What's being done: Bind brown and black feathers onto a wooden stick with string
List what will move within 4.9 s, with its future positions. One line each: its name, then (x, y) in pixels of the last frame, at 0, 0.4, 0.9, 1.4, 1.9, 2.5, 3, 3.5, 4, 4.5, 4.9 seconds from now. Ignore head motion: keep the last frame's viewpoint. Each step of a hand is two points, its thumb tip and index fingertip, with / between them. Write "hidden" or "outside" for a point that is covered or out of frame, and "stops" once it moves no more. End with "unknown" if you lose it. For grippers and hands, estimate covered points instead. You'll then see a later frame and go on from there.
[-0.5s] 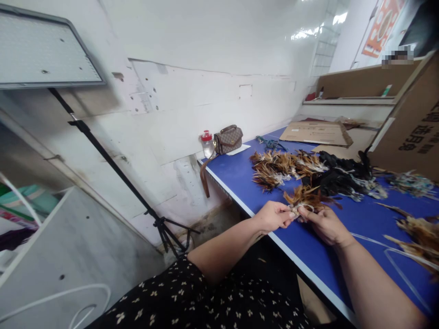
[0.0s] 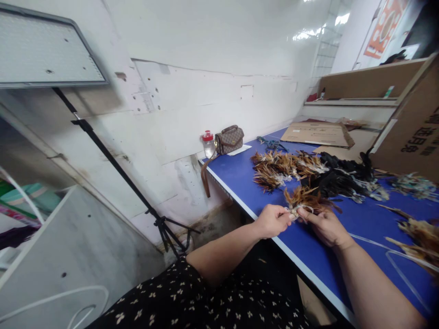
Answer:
wooden stick with brown and black feathers: (302, 201) (296, 189) (285, 181) (286, 181) (288, 186) (297, 193) (297, 195) (297, 197) (298, 200) (301, 201) (302, 200)
white string: (379, 245) (378, 247) (369, 245) (368, 243) stops
left hand: (299, 215)/(289, 224) (292, 202)/(288, 210) (280, 196)/(279, 204) (281, 195)/(279, 204) (283, 200)/(282, 209) (294, 207)/(289, 216) (286, 208)/(284, 218) (290, 213)/(285, 220) (289, 218)/(287, 222) (292, 219)/(289, 224) (295, 218)/(290, 215)
right hand: (295, 211)/(298, 215) (300, 204)/(298, 206) (293, 201)/(291, 206) (291, 203)/(289, 207) (292, 204)/(291, 208) (291, 203)/(297, 207) (289, 205)/(300, 215) (292, 204)/(300, 216) (290, 208)/(299, 217) (290, 206)/(299, 214) (290, 205)/(301, 216)

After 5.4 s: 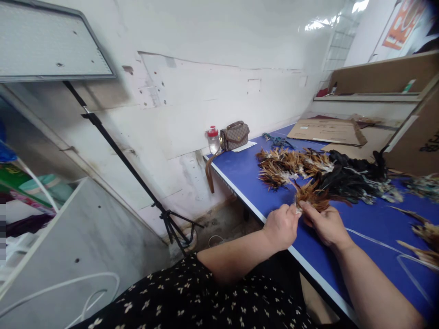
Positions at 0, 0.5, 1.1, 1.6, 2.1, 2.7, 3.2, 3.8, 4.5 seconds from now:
wooden stick with brown and black feathers: (307, 199) (297, 187) (294, 184) (293, 181) (301, 184) (300, 186) (299, 185) (303, 189) (302, 194)
white string: (378, 242) (376, 244) (361, 250) (363, 248) (365, 248) (369, 249) (369, 249) (372, 252) (375, 252)
left hand: (299, 216)/(297, 210) (289, 203)/(291, 206) (287, 200)/(289, 203) (285, 196)/(289, 199) (299, 196)/(294, 200) (298, 194)/(294, 200) (297, 191)/(295, 197) (302, 197)/(300, 199) (301, 199)/(296, 207)
right hand: (297, 203)/(309, 215) (298, 199)/(300, 199) (287, 201)/(288, 204) (293, 200)/(295, 204) unknown

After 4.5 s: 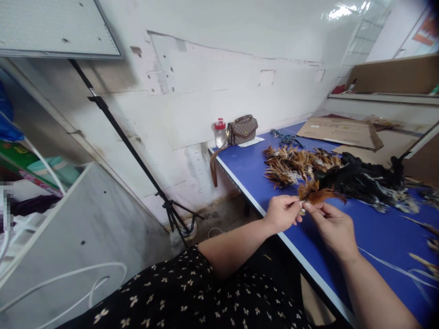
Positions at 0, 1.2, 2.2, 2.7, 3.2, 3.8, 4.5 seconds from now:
white string: (388, 265) (380, 259) (378, 255) (382, 261) (388, 266) (401, 277) (408, 281)
left hand: (310, 201)/(303, 210) (303, 198)/(302, 204) (305, 201)/(297, 213) (304, 200)/(298, 210) (306, 202)/(295, 214) (309, 202)/(304, 214) (308, 201)/(302, 213)

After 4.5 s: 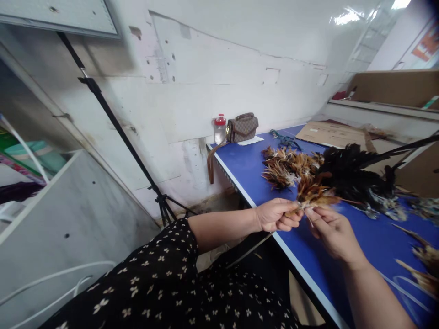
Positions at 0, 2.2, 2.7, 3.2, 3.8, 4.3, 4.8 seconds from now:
wooden stick with brown and black feathers: (311, 197) (313, 199) (325, 211) (324, 204) (324, 198) stops
white string: (398, 288) (399, 287) (405, 286) (405, 286) (408, 290) (407, 295) (408, 295)
left hand: (306, 205)/(299, 216) (308, 210)/(297, 219) (314, 223)/(298, 228) (316, 216)/(310, 227) (311, 208)/(308, 217) (310, 212)/(309, 218) (315, 207)/(303, 209)
right hand: (302, 213)/(305, 220) (308, 212)/(311, 217) (316, 220)/(332, 240) (318, 213)/(331, 231) (316, 207)/(327, 224) (311, 208)/(325, 223) (310, 207)/(322, 221)

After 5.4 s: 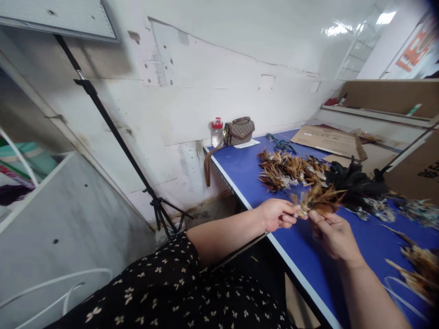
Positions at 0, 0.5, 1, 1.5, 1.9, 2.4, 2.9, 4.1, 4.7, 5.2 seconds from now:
wooden stick with brown and black feathers: (316, 202) (320, 202) (318, 203) (317, 201) (321, 200) (322, 200) (324, 197) (327, 195) (330, 201) (326, 199)
left hand: (302, 212)/(300, 213) (307, 206)/(302, 216) (312, 211)/(304, 221) (317, 207)/(300, 218) (311, 212)/(301, 219) (307, 219)/(305, 202) (309, 211)/(309, 217) (313, 211)/(306, 221) (317, 214)/(310, 217) (309, 212)/(311, 213)
right hand: (309, 212)/(313, 224) (310, 210)/(313, 220) (308, 208)/(308, 218) (307, 208)/(308, 219) (311, 210)/(314, 221) (313, 204)/(318, 217) (313, 205)/(313, 212) unknown

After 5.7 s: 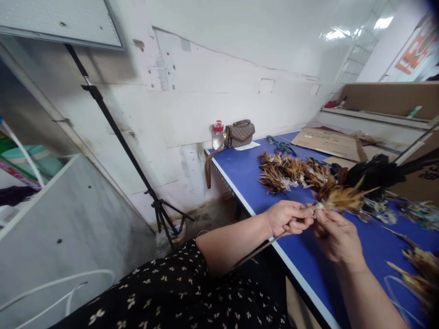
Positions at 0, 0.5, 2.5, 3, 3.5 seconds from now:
wooden stick with brown and black feathers: (330, 200) (328, 196) (425, 245) hidden hidden
white string: (396, 292) (396, 293) (380, 278) hidden hidden
small bunch of brown feathers: hidden hidden (287, 178) (283, 179) (311, 211)
left hand: (318, 213)/(308, 219) (312, 214)/(307, 221) (284, 181)/(275, 183) (281, 196)/(286, 189) (295, 197)/(287, 197)
right hand: (315, 212)/(316, 220) (311, 207)/(312, 211) (423, 241)/(426, 257) unknown

